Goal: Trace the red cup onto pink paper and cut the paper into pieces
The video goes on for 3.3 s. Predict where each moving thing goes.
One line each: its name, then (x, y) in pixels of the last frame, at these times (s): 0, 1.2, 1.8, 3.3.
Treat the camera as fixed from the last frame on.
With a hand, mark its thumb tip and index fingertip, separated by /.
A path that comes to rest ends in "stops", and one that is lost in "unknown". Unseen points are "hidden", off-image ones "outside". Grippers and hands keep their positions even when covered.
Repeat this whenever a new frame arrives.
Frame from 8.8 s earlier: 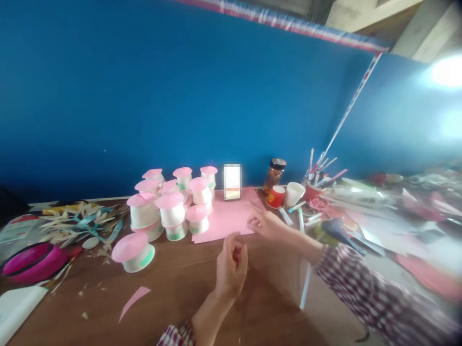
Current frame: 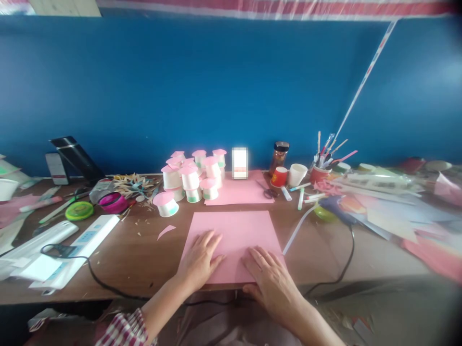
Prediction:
left hand: (221, 253)/(221, 234) (222, 204)/(223, 207) (232, 210)/(236, 213) (244, 209)/(241, 204)

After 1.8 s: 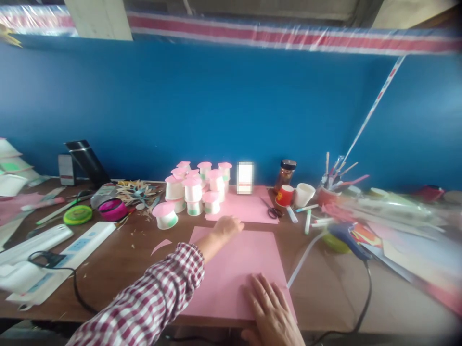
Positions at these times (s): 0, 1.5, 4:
left hand: (234, 228)/(238, 232) (246, 228)/(244, 222) (217, 309)/(228, 285)

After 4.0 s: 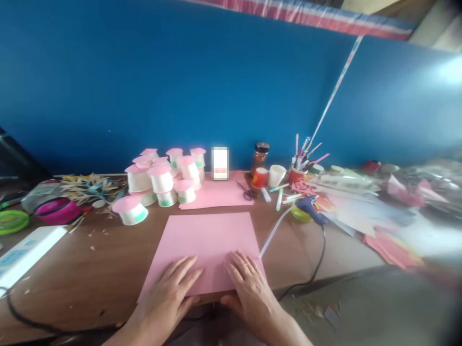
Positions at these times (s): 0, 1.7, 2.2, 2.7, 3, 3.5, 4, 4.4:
black power cord: (206, 315) (206, 315) (206, 315) (206, 315) (206, 315) (211, 319) (218, 317) (218, 260)

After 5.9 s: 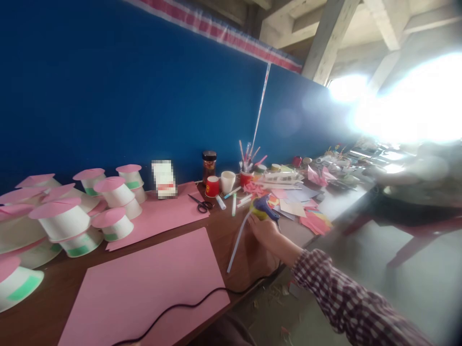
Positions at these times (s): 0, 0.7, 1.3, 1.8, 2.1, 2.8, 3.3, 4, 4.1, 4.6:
right hand: (258, 227)/(248, 217) (270, 238)/(258, 233) (188, 326)/(167, 312) (188, 328)/(169, 325) (200, 270)/(194, 267) (215, 231)/(201, 229) (200, 227)/(204, 223) (206, 227)/(207, 222) (205, 228)/(207, 223) (201, 223)/(203, 220)

